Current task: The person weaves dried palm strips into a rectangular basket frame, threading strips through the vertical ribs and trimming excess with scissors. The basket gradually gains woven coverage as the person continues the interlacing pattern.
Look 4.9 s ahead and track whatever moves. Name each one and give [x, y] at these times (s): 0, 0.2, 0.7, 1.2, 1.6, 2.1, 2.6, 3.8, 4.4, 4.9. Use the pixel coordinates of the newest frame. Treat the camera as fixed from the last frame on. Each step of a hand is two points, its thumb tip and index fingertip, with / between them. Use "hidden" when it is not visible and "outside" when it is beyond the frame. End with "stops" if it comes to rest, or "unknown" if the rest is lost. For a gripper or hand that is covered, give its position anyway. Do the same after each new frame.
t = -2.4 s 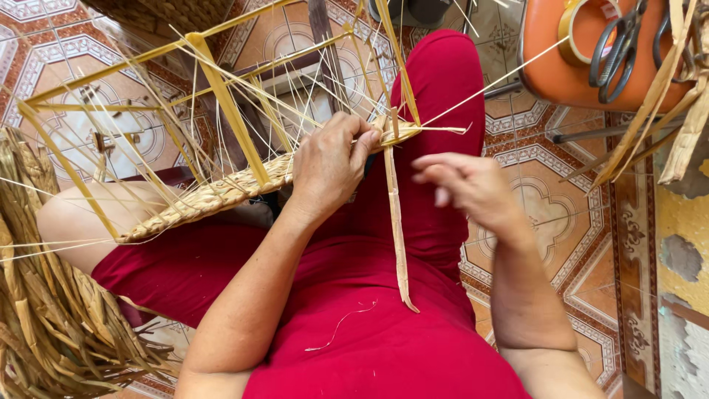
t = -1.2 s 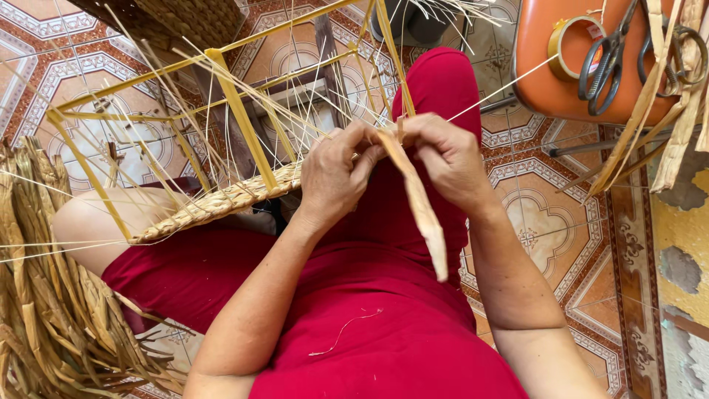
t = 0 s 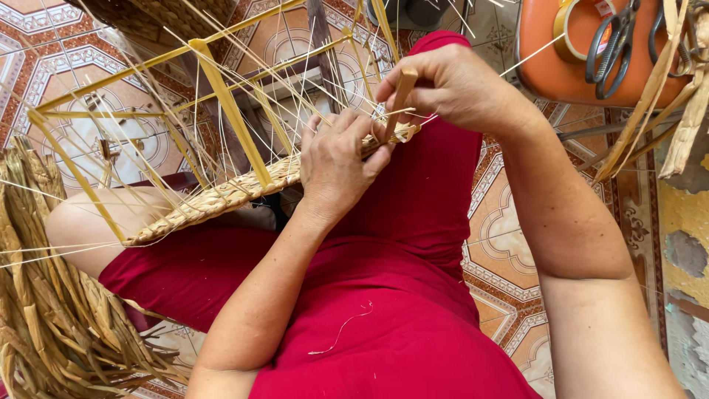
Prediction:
dried palm weaving strip: [402, 94] [396, 91] [375, 90] [375, 98] [384, 100] [392, 152] [391, 158] [454, 153] [340, 109] [390, 41]
left hand: [389, 147]/[376, 137] [386, 148]/[376, 134] [387, 144]/[367, 123] [384, 146]/[367, 125] [383, 147]/[370, 129] [389, 134]/[374, 134] [389, 135]/[375, 137] [392, 149]/[392, 134] [388, 129]/[388, 130] [390, 117]/[387, 125]
right hand: [390, 94]/[385, 95] [388, 94]/[383, 94] [380, 104]/[375, 90] [379, 127]/[384, 102] [395, 125]/[393, 105] [404, 178]/[405, 190] [413, 152]/[396, 164] [471, 173]/[455, 171] [419, 145]/[403, 134] [405, 92]/[381, 82]

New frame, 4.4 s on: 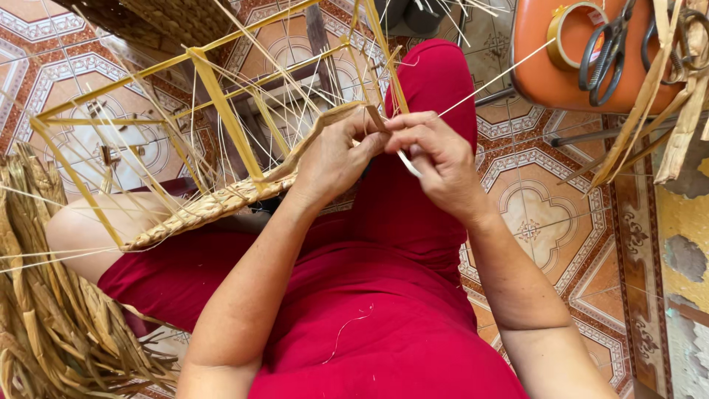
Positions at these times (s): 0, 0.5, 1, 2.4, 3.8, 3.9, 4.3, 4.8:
dried palm weaving strip: [338, 114] [387, 49] [413, 71] [422, 108] [394, 102] [393, 104] [436, 204] [436, 205]
left hand: [384, 134]/[385, 135] [387, 122]/[384, 131] [402, 176]/[390, 142] [390, 147]/[384, 132] [390, 137]/[383, 138] [390, 136]/[383, 138] [393, 133]/[385, 137] [392, 131]/[384, 128]
right hand: [415, 150]/[400, 139] [401, 98]/[378, 88] [424, 42]/[422, 41] [400, 115]/[404, 97] [412, 151]/[409, 152] [407, 151]/[405, 155] [471, 260]/[472, 263] [417, 179]/[412, 183]

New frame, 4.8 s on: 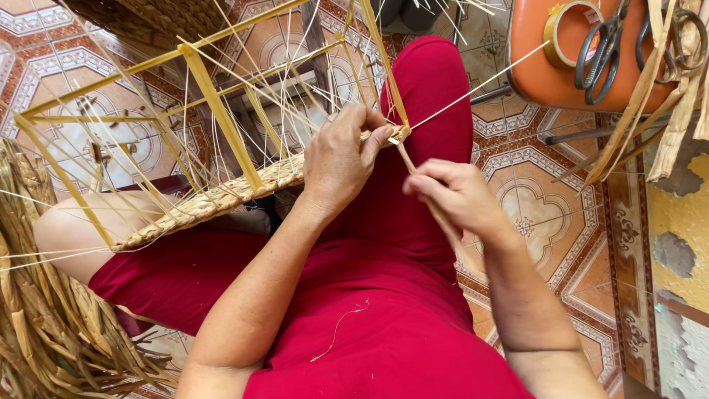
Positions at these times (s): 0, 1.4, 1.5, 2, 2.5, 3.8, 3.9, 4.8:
dried palm weaving strip: [432, 203] [427, 80] [428, 92] [411, 108] [411, 118] [409, 203] [398, 210] [441, 70]
left hand: [388, 128]/[380, 125] [396, 144]/[389, 134] [396, 144]/[388, 132] [394, 144]/[379, 124] [395, 145]/[379, 122] [396, 131]/[382, 129] [396, 133]/[382, 133] [407, 139]/[397, 135]
right hand: [413, 176]/[408, 181] [435, 46]/[435, 39] [425, 76]/[414, 83] [397, 120]/[400, 110] [391, 131]/[388, 107] [423, 246]/[424, 248] [434, 222]/[428, 224] [430, 108]/[416, 97]

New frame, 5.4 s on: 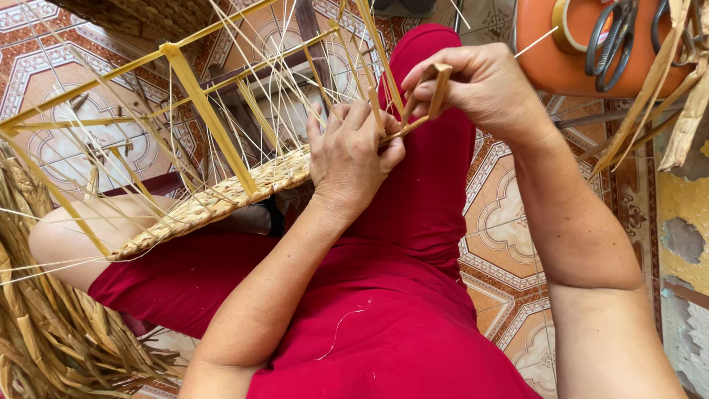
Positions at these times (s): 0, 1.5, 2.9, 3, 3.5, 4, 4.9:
dried palm weaving strip: [439, 92] [408, 139] [397, 92] [398, 91] [397, 93] [430, 154] [443, 39]
left hand: [397, 139]/[387, 129] [397, 143]/[381, 123] [395, 124]/[387, 123] [397, 125]/[386, 122] [397, 123]/[389, 123] [398, 123]/[382, 124] [398, 136]/[398, 121]
right hand: [419, 82]/[409, 80] [399, 128]/[391, 112] [398, 136]/[410, 138] [400, 135]/[411, 138] [401, 137]/[411, 136] [466, 183]/[465, 178] [450, 46]/[433, 49]

